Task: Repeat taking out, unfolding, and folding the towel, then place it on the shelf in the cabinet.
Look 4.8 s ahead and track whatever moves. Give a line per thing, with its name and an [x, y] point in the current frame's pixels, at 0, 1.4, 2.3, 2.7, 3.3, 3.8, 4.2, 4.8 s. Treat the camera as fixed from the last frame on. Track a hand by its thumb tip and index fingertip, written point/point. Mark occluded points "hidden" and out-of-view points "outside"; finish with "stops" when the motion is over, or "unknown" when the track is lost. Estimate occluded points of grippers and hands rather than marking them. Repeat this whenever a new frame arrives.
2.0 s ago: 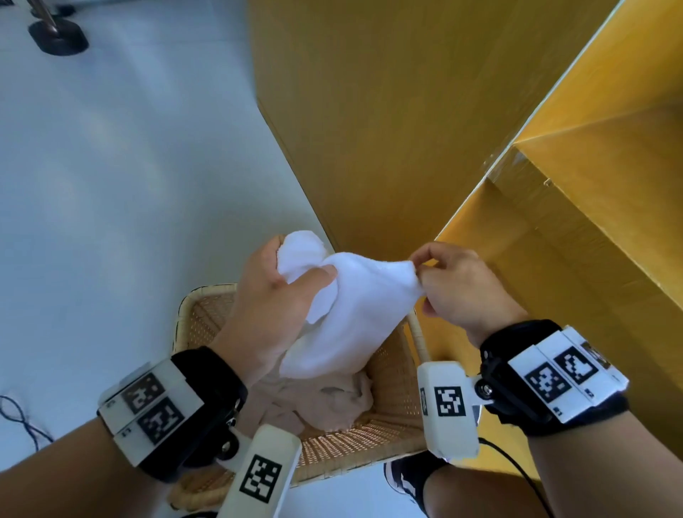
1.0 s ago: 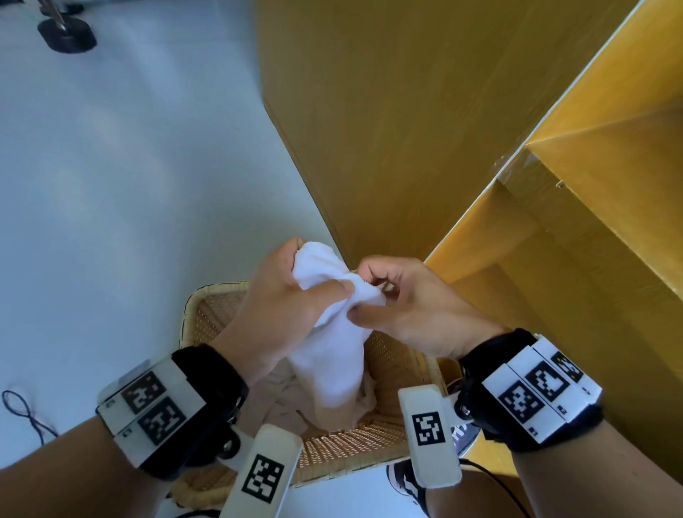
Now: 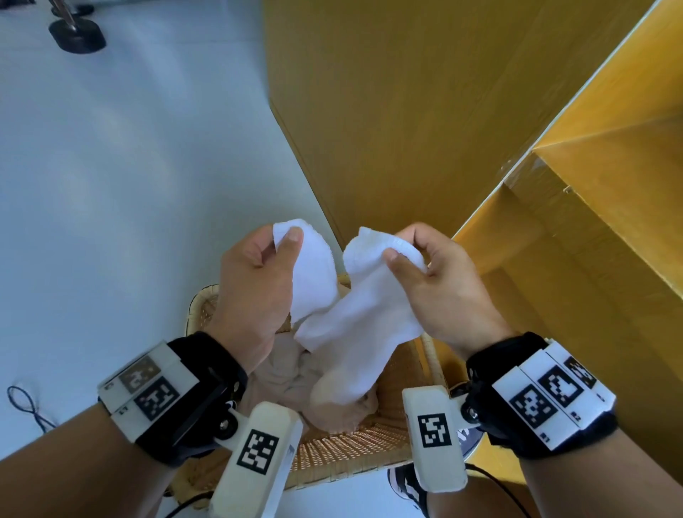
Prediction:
white towel: [350, 320] [356, 319] [320, 340] [294, 356] [285, 351] [285, 348] [290, 350] [292, 379]
left hand: [295, 226]/[296, 254] [330, 246]/[356, 253] [289, 247]/[288, 275] [214, 250]/[220, 276] [165, 265]/[180, 280] [161, 260]/[178, 273] [201, 261]/[213, 274] [315, 308]/[311, 339]
right hand: [390, 253]/[395, 267] [373, 246]/[380, 255] [344, 321]/[397, 325] [363, 342]/[406, 348] [402, 332]/[447, 346] [413, 337]/[446, 341] [400, 352]/[411, 361] [301, 343]/[309, 319]

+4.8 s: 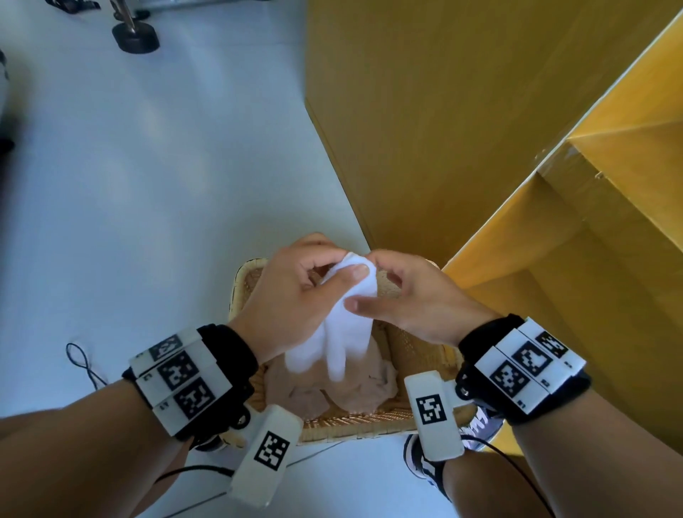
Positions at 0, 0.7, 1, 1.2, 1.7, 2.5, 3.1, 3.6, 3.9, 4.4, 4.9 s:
white towel: [339, 326] [368, 310] [389, 308] [395, 310] [395, 322] [421, 283] [439, 278] [453, 264] [465, 269] [441, 320] [416, 320]
left hand: [363, 265]/[362, 285] [347, 247]/[336, 275] [367, 260]/[357, 287] [370, 272]/[369, 295] [376, 279]/[382, 293] [384, 295]/[357, 287] [386, 338]/[360, 351] [375, 373]/[342, 383] [358, 366]/[331, 377] [294, 328]/[271, 343] [239, 241]/[237, 242]
right hand: [347, 298]/[353, 281] [384, 250]/[384, 273] [408, 238]/[410, 264] [410, 243]/[413, 270] [411, 248]/[396, 263] [454, 204]/[427, 206] [480, 185]/[451, 178] [532, 159]/[497, 146] [577, 158]/[556, 143] [618, 228]/[591, 253] [673, 260]/[632, 266]

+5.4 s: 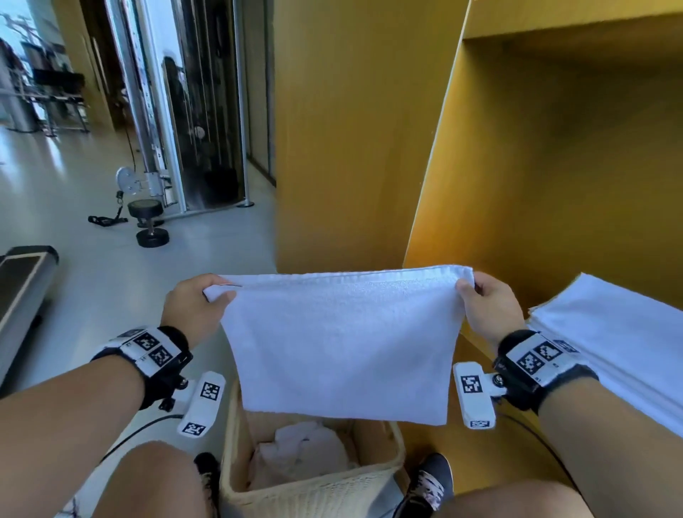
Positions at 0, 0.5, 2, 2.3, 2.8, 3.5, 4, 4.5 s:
white towel: [344, 342] [375, 312] outside outside outside outside outside outside
left hand: [228, 293]/[234, 291] [233, 221]/[233, 224] [537, 110]/[556, 106] [613, 95]/[611, 92] outside outside [631, 137]/[632, 128] [568, 213]/[554, 230]
right hand: [466, 279]/[460, 299] [551, 233]/[528, 231] outside unknown

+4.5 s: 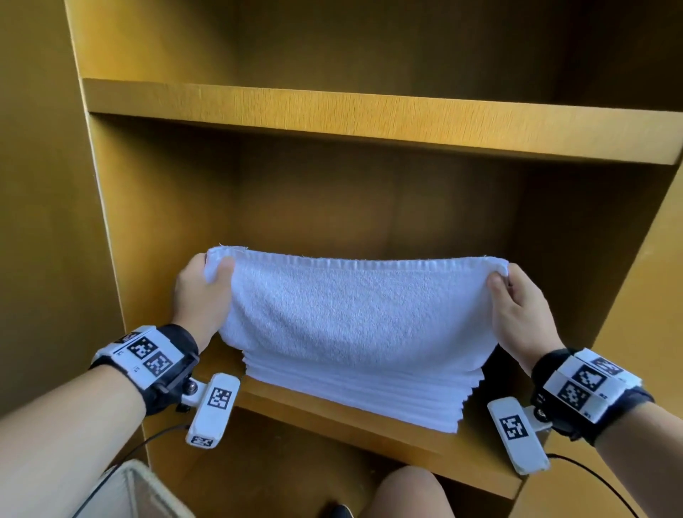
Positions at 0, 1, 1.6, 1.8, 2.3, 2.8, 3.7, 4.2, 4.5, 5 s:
white towel: [361, 310] [355, 348] [354, 350] [353, 353] [352, 351] [355, 351] [353, 344] [360, 309] [355, 313] [359, 321]
left hand: [223, 262]/[224, 275] [259, 295]/[256, 306] [269, 303]/[264, 306] [269, 304]/[259, 308] [237, 312]/[240, 335] [249, 352]/[239, 339] [244, 347]/[252, 331] [243, 270]/[240, 278] [241, 251]/[251, 259] [264, 256]/[256, 259]
right hand: [494, 273]/[495, 296] [467, 321]/[466, 338] [452, 324]/[444, 329] [450, 327]/[446, 333] [447, 340]/[455, 347] [449, 381]/[467, 363] [461, 384]/[455, 362] [473, 294]/[474, 289] [470, 273]/[477, 283] [450, 288]/[450, 290]

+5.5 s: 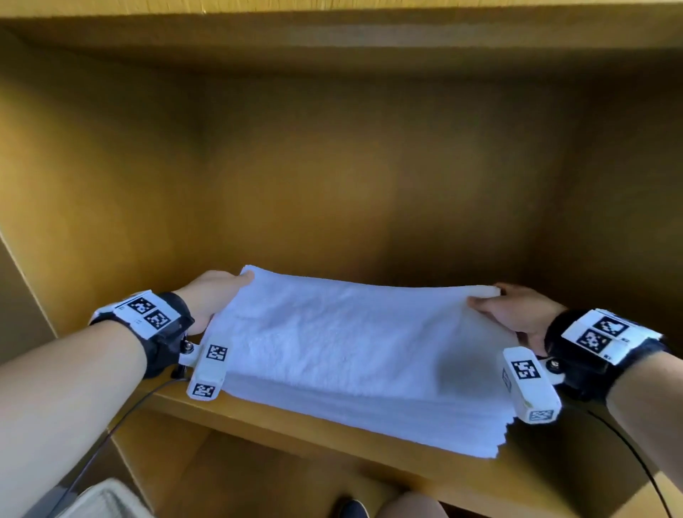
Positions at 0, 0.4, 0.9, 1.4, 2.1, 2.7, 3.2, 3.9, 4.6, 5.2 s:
white towel: [361, 334] [356, 336] [370, 312] [371, 325] [367, 325] [332, 323] [345, 325] [364, 327] [355, 332] [385, 338]
left hand: [253, 276]/[247, 295] [251, 298]/[254, 302] [249, 263]/[251, 278] [257, 290]/[239, 307] [258, 303]/[244, 300] [293, 280]/[285, 278] [302, 289]/[285, 281] [302, 298]/[282, 285] [263, 327]/[249, 339] [185, 402]/[168, 428]
right hand: [466, 300]/[475, 301] [475, 321]/[470, 324] [491, 293]/[489, 297] [489, 324]/[488, 324] [470, 335]/[488, 324] [331, 284]/[330, 276] [363, 294]/[372, 294] [430, 301]/[455, 306] [406, 326]/[442, 339] [259, 398]/[297, 411]

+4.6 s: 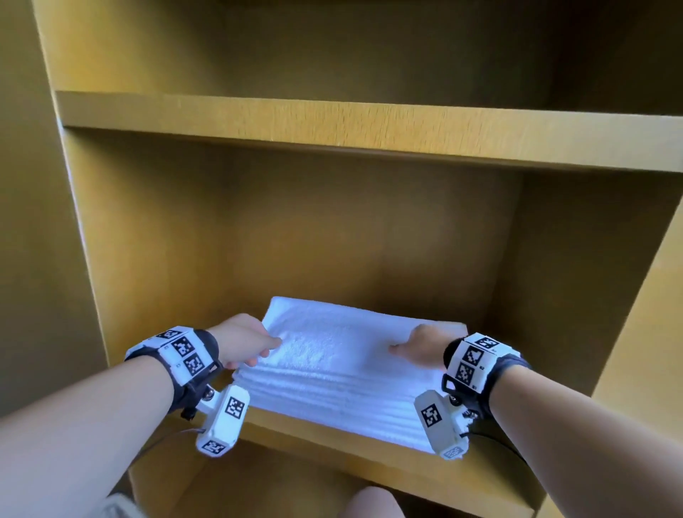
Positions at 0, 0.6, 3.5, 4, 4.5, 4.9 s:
white towel: [350, 342] [371, 346] hidden hidden hidden hidden
left hand: [279, 339]/[268, 349] [223, 389]/[208, 410] outside outside outside outside
right hand: [388, 342]/[415, 353] [278, 388]/[305, 400] unknown

